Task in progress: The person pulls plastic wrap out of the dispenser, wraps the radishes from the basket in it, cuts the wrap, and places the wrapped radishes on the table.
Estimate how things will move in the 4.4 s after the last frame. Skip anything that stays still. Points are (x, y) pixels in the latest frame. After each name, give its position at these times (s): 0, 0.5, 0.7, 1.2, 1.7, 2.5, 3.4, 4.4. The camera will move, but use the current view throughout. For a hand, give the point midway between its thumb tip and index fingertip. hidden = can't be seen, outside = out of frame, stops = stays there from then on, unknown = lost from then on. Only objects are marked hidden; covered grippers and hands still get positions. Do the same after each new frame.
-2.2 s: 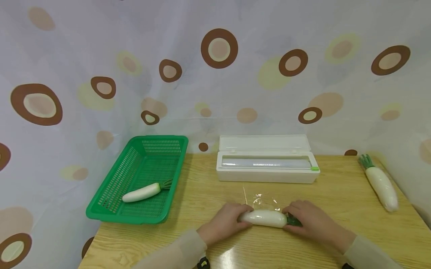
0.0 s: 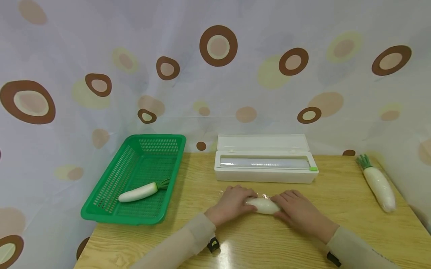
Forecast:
left hand: (261, 200) (257, 195) (256, 193) (255, 203) (254, 197) (243, 203) (249, 200) (253, 198)

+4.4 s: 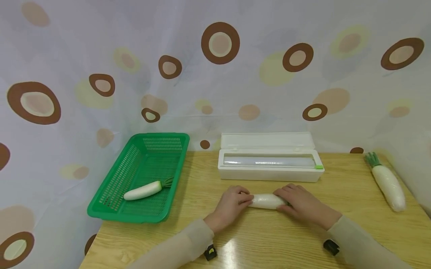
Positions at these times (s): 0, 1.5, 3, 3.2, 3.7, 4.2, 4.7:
right hand: (277, 198) (278, 197) (308, 202) stops

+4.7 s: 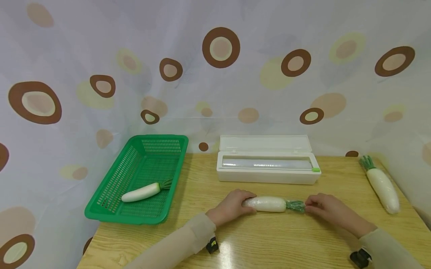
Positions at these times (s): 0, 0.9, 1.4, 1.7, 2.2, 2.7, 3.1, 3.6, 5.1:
white radish in plastic wrap: (270, 204) (270, 206) (269, 209) (269, 209) (263, 210) (269, 217) (283, 225) (293, 229) (348, 194)
left hand: (260, 202) (256, 203) (256, 209) (253, 199) (247, 194) (244, 192) (243, 195) (242, 197) (238, 198)
right hand: (306, 206) (306, 209) (310, 204) (295, 204) (265, 202) (270, 211) (284, 219) (293, 214) (337, 180)

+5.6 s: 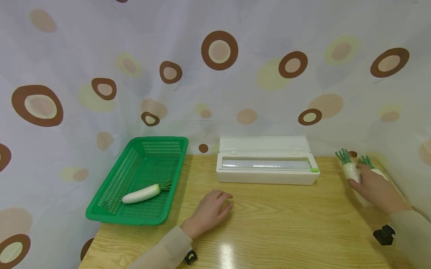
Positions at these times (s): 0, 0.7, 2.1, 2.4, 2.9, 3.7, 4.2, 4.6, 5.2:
sheet of clear plastic wrap: hidden hidden (264, 167) (265, 167) (264, 166) (264, 163) (264, 160) (265, 158) (266, 154)
left hand: (237, 198) (237, 199) (233, 165) (233, 167) (233, 165) (232, 158) (230, 154) (228, 149) (227, 144)
right hand: (353, 171) (349, 173) (303, 169) (303, 170) (303, 167) (303, 164) (306, 157) (308, 153) (311, 146)

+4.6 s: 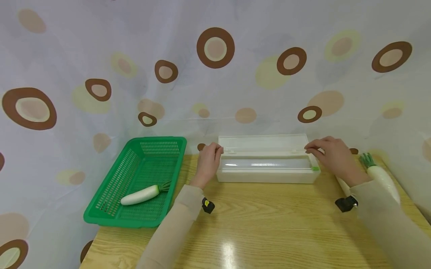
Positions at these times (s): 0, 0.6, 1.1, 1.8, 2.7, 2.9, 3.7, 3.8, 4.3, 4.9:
sheet of clear plastic wrap: (264, 157) (265, 153) (266, 149) (266, 144) (269, 144) (269, 144) (273, 165) (274, 171) (274, 193) (272, 203)
left hand: (227, 149) (226, 143) (224, 136) (221, 127) (220, 124) (220, 125) (220, 159) (223, 167) (226, 207) (232, 235)
right hand: (308, 151) (311, 144) (315, 139) (321, 128) (331, 128) (333, 129) (344, 165) (346, 174) (346, 216) (330, 241)

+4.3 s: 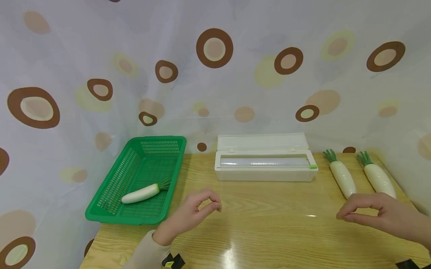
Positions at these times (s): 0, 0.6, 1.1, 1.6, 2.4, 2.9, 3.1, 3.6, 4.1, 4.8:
sheet of clear plastic wrap: (272, 191) (270, 201) (269, 205) stops
left hand: (225, 204) (231, 232) (232, 238) (232, 237) (228, 247) (229, 247) (227, 246) (222, 239) (186, 173) (160, 184)
right hand: (343, 213) (327, 238) (319, 246) (314, 234) stops

